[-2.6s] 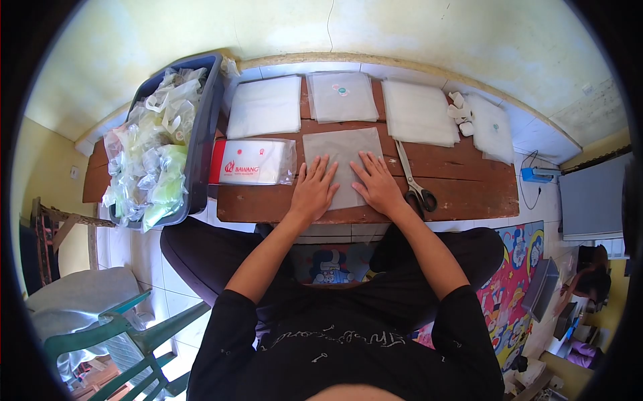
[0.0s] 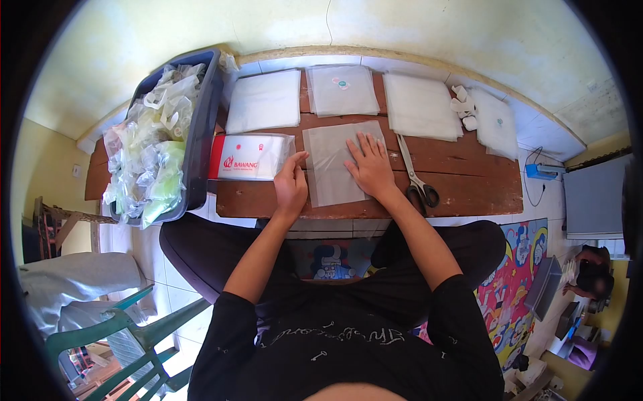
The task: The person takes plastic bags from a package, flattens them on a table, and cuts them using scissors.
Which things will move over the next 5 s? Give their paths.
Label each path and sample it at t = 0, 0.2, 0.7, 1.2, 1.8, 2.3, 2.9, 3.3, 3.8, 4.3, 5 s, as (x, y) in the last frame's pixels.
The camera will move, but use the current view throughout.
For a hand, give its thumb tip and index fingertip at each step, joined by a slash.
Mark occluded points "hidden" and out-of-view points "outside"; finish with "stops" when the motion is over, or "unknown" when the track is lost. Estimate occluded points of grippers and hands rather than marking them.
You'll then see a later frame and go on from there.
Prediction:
black-handled scissors: (415, 180) (415, 180) (415, 180) (415, 180) (415, 180) (415, 180) (416, 179) (416, 180) (424, 198) (413, 239) (414, 240)
left hand: (296, 166)/(302, 153) (302, 166)/(307, 153) (343, 161)/(342, 141) unknown

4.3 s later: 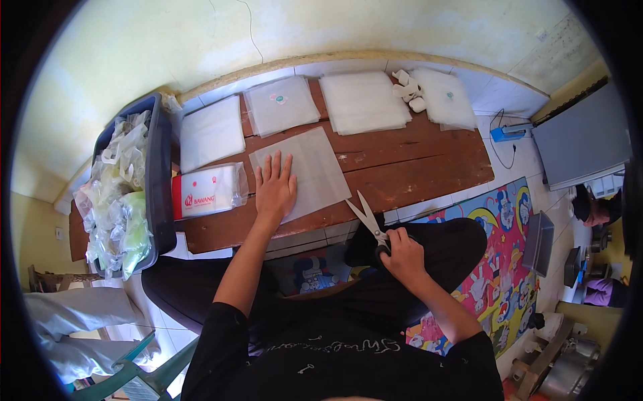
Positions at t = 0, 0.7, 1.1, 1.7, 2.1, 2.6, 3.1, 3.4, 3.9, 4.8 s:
black-handled scissors: (380, 236) (381, 236) (375, 228) (366, 215) (366, 212) (366, 212) (368, 212) (364, 209) (363, 206) (357, 199)
right hand: (383, 251)/(390, 234) (384, 250)/(392, 237) (378, 244)/(386, 230) (368, 232)/(377, 219) (368, 228)/(376, 214) (366, 229)/(375, 215) (367, 229)/(377, 216) (361, 225)/(373, 212) (359, 223)/(373, 211) (354, 216)/(369, 206)

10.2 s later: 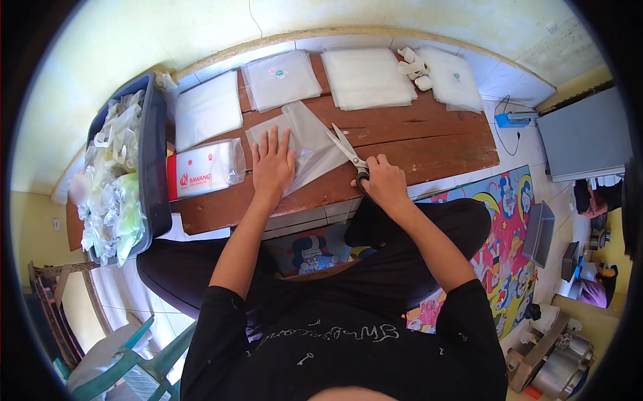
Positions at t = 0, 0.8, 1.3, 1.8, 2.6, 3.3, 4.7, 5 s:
black-handled scissors: (359, 163) (351, 153) (350, 142) (344, 123) (364, 136) (354, 132) (369, 144) (369, 144)
clear plastic sheet: hidden hidden hidden hidden (299, 149) (296, 149) (210, 138) (215, 118)
right hand: (353, 180)/(373, 170) (346, 171)/(365, 156) (356, 158)/(364, 147) (350, 137)/(358, 127) (366, 151)/(375, 141) (341, 162)/(344, 150) (246, 118)/(243, 116) (236, 87)/(228, 85)

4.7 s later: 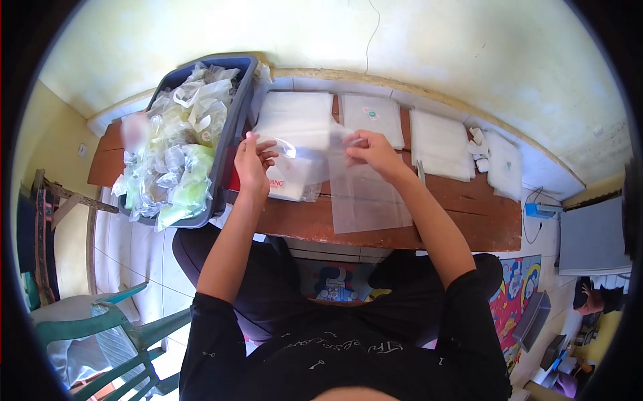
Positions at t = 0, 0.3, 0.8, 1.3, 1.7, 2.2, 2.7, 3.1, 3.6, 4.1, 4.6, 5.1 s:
clear plastic sheet: (301, 150) (305, 131) (292, 121) stops
clear plastic sheet: (368, 197) (368, 197) (368, 197) (368, 197) (369, 193) (371, 193) (400, 193) (432, 143) (435, 145) (443, 143) stops
left hand: (247, 135)/(256, 137) (271, 129)/(272, 136) (265, 136)/(269, 143) (279, 138)/(274, 155) (347, 176)/(341, 164) (356, 193)/(352, 177) (399, 168)/(397, 162) (421, 120)/(415, 116) (418, 126)/(414, 111) (410, 136)/(408, 126) (370, 178)/(367, 173) (368, 183)/(365, 179)
right hand: (349, 150)/(344, 145) (338, 113)/(330, 108) (319, 103)/(319, 92) (319, 94)/(321, 78) (389, 177)/(391, 166) (402, 194)/(409, 188) (432, 175)/(430, 161) (460, 153)/(465, 140) (464, 158)/(468, 146) (444, 154)/(445, 146) (395, 195)/(397, 184) (405, 201)/(406, 188)

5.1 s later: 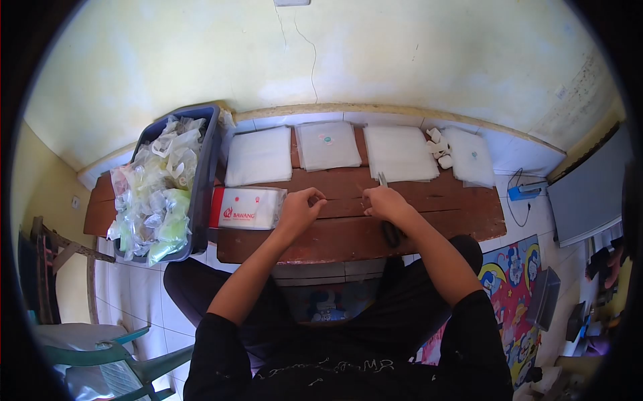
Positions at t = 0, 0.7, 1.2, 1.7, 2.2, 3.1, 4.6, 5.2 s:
black-handled scissors: (388, 221) (388, 221) (387, 204) (350, 198) (332, 170) (337, 181) stops
left hand: (325, 201)/(322, 198) (344, 195)/(341, 192) (335, 208)/(332, 202) (320, 218)/(317, 213) (280, 213)/(268, 198) (272, 210)/(272, 206) (269, 213)/(264, 203) (267, 212)/(256, 202)
right hand: (367, 212)/(366, 200) (369, 212)/(371, 200) (381, 222)/(391, 199) (352, 210)/(353, 194) (335, 180)/(334, 170) (285, 207)/(279, 205) (275, 208)/(274, 204) (282, 194)/(283, 193)

